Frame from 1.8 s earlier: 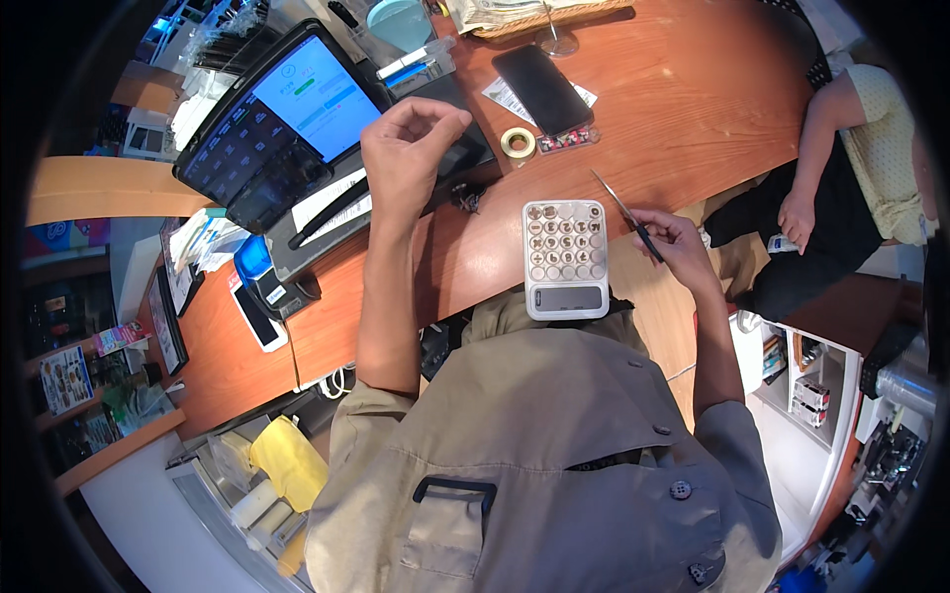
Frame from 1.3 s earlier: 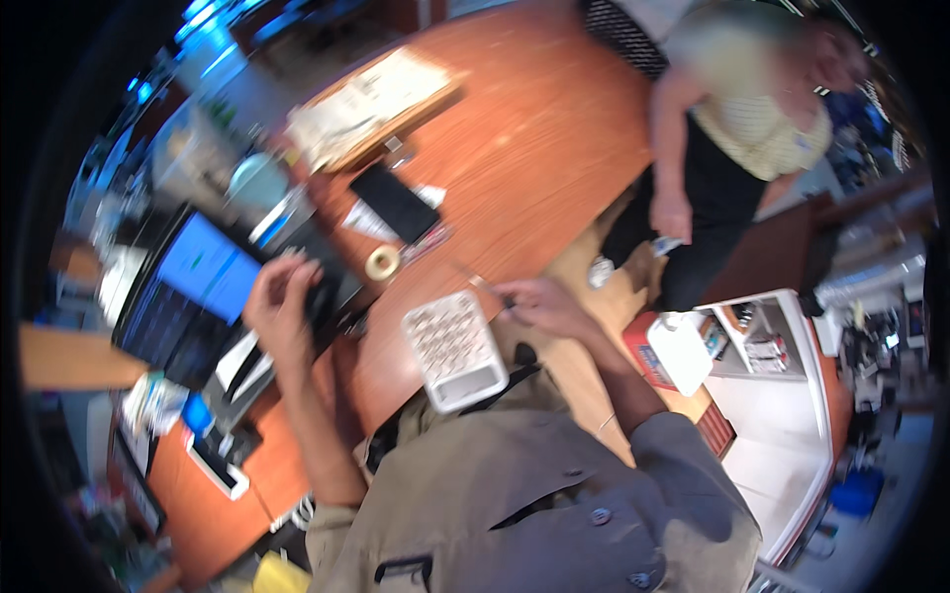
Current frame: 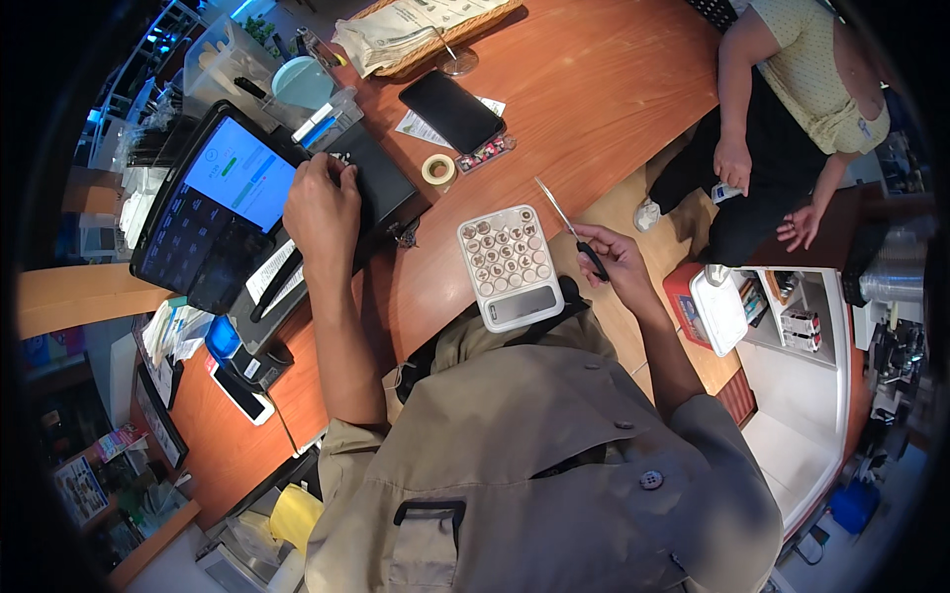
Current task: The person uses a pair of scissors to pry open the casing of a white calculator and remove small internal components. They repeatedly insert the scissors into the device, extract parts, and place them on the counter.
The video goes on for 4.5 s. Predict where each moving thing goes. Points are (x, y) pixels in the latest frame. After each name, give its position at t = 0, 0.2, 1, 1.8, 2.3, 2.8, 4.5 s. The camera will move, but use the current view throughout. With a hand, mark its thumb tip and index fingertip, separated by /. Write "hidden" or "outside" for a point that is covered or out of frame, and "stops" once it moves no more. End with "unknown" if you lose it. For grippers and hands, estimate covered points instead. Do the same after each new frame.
black-handled scissors: (574, 236) (574, 237) (579, 230) (524, 180) (529, 178) (570, 199) (585, 244)
white calculator with round keys: (509, 268) (509, 268) (509, 268) (525, 279) (551, 269) (496, 241) (489, 235)
left hand: (348, 164)/(336, 170) (344, 168)/(333, 169) (343, 169)/(332, 174) (497, 322)/(505, 319) (523, 294)/(532, 282) (468, 196)/(469, 210) (522, 221)/(489, 184)
right hand: (576, 256)/(566, 224) (578, 258)/(566, 229) (581, 252)/(568, 223) (533, 209)/(523, 184) (527, 203)/(524, 176) (569, 215)/(561, 192) (598, 263)/(580, 237)

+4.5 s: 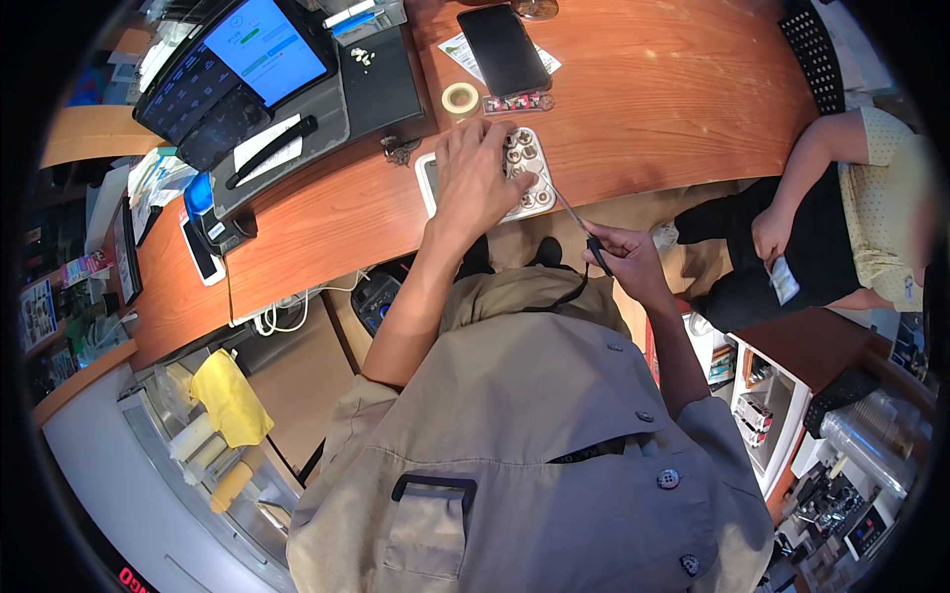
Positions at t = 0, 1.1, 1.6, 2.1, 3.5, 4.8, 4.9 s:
black-handled scissors: (580, 228) (582, 198) (604, 181) (610, 194) (591, 221) stops
left hand: (526, 178)/(509, 129) (517, 147)/(510, 138) (379, 62)/(366, 66) (366, 57)/(358, 54) (364, 55)/(351, 57) (531, 185)/(530, 178) (530, 183)/(529, 179)
right hand: (585, 253)/(579, 219) (607, 225)/(587, 183) (618, 217)/(609, 171) (618, 220)/(608, 191) (601, 234)/(591, 230) stops

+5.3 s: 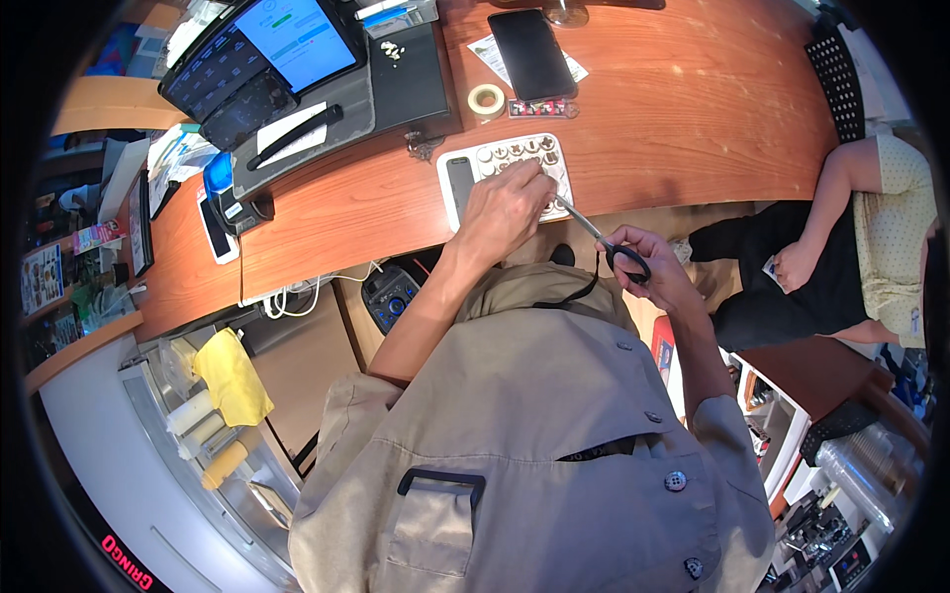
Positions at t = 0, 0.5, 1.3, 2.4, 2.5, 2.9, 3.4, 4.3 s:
right hand: (614, 254)/(600, 247) (614, 253)/(602, 246) (617, 254)/(602, 253) (598, 262)/(588, 257) (597, 263)/(587, 257) (597, 263)/(581, 256) (601, 262)/(585, 257) (608, 259)/(582, 260)

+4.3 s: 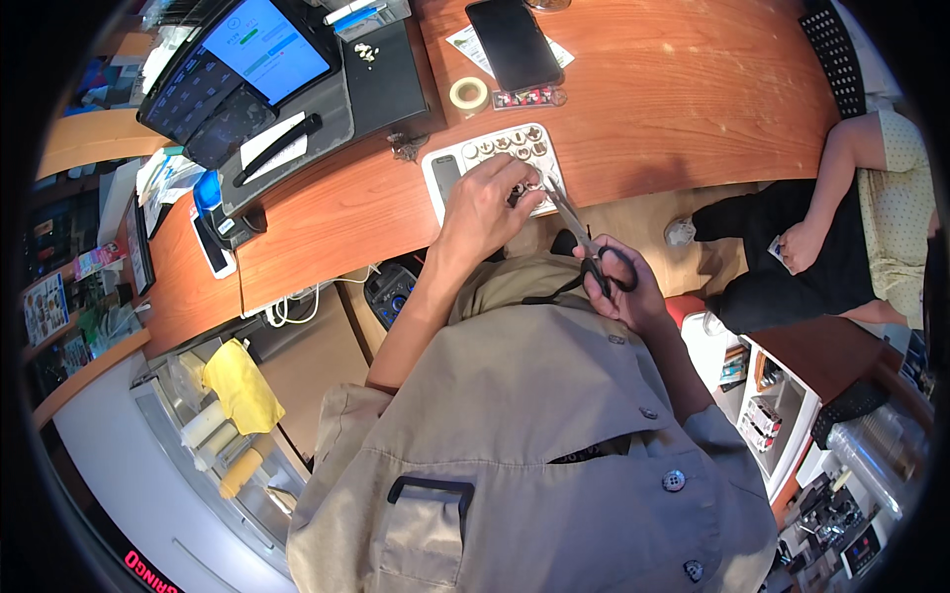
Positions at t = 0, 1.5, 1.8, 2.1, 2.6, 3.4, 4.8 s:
black-handled scissors: (588, 245) (583, 250) (572, 248) (565, 243) stops
left hand: (539, 194)/(529, 178) (540, 188)/(534, 185) (534, 182)/(531, 179) (534, 185)/(531, 180) (534, 186)/(532, 181) (535, 173)/(528, 171) (523, 180)/(517, 175)
right hand: (605, 251)/(580, 252) (589, 266)/(578, 261) (574, 269)/(570, 262) (563, 263)/(560, 256) (554, 261)/(553, 250) (564, 285)/(575, 268) (552, 273)/(564, 262)

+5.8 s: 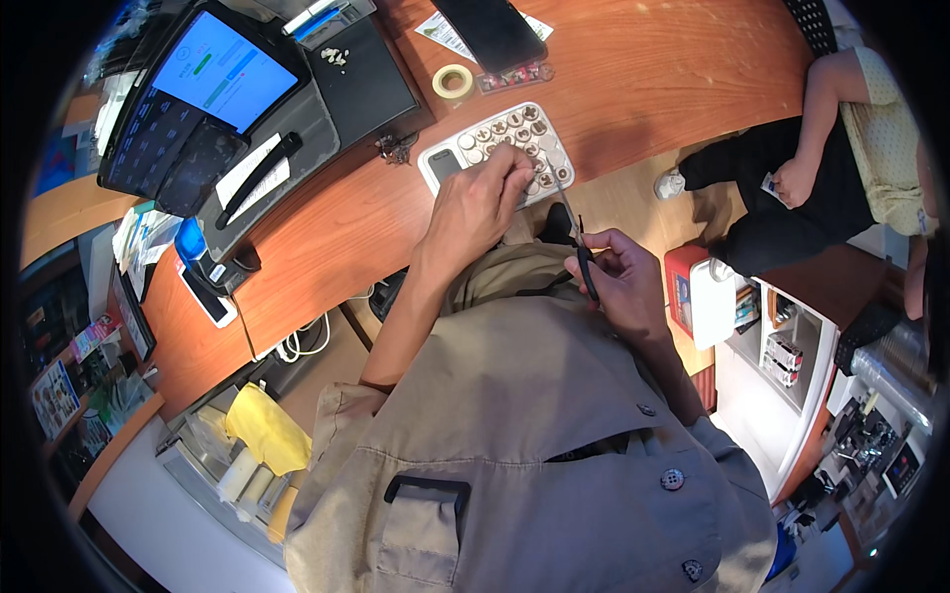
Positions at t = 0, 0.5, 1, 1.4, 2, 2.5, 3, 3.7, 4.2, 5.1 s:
black-handled scissors: (576, 234) (573, 237) (573, 231) (571, 232) (637, 184) (617, 153) (617, 164) (619, 184) (620, 174) (622, 166)
left hand: (527, 171)/(519, 168) (526, 173)/(520, 172) (526, 172)/(521, 170) (526, 172)/(523, 169) (448, 143)/(436, 142) (344, 82)/(350, 88) (327, 72)/(327, 65) (320, 62)/(314, 56) (322, 48)/(312, 52) (318, 55)/(314, 44)
right hand: (565, 261)/(575, 249) (560, 259)/(569, 252) (564, 258)/(573, 247) (568, 265)/(581, 242) (633, 201)/(631, 185) (608, 172)/(611, 155) (611, 186)/(614, 166) (624, 212)/(617, 184) (626, 202)/(613, 170) (626, 187)/(612, 163)

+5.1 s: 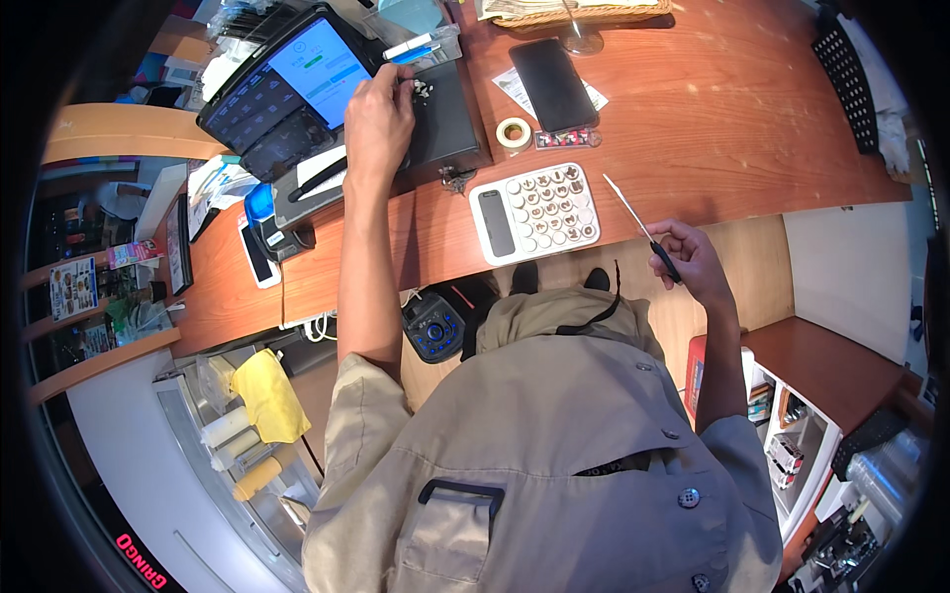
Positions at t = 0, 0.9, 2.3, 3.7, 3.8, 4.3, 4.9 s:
black-handled scissors: (649, 236) (655, 242) (637, 257) (659, 275) (655, 275) (648, 276) (657, 276)
white calculator with round keys: (534, 213) (535, 216) (568, 200) (554, 208) stops
left hand: (409, 83)/(407, 72) (543, 278)/(562, 179) (582, 246)/(609, 197) (539, 244)/(595, 216) (539, 244)/(589, 221) (529, 252)/(584, 247) (532, 255)/(582, 248)
right hand: (649, 255)/(641, 231) (658, 264)/(649, 239) (634, 278)/(631, 247) (670, 300)/(653, 268) (663, 298)/(646, 264) (663, 295)/(639, 263) (663, 301)/(649, 267)

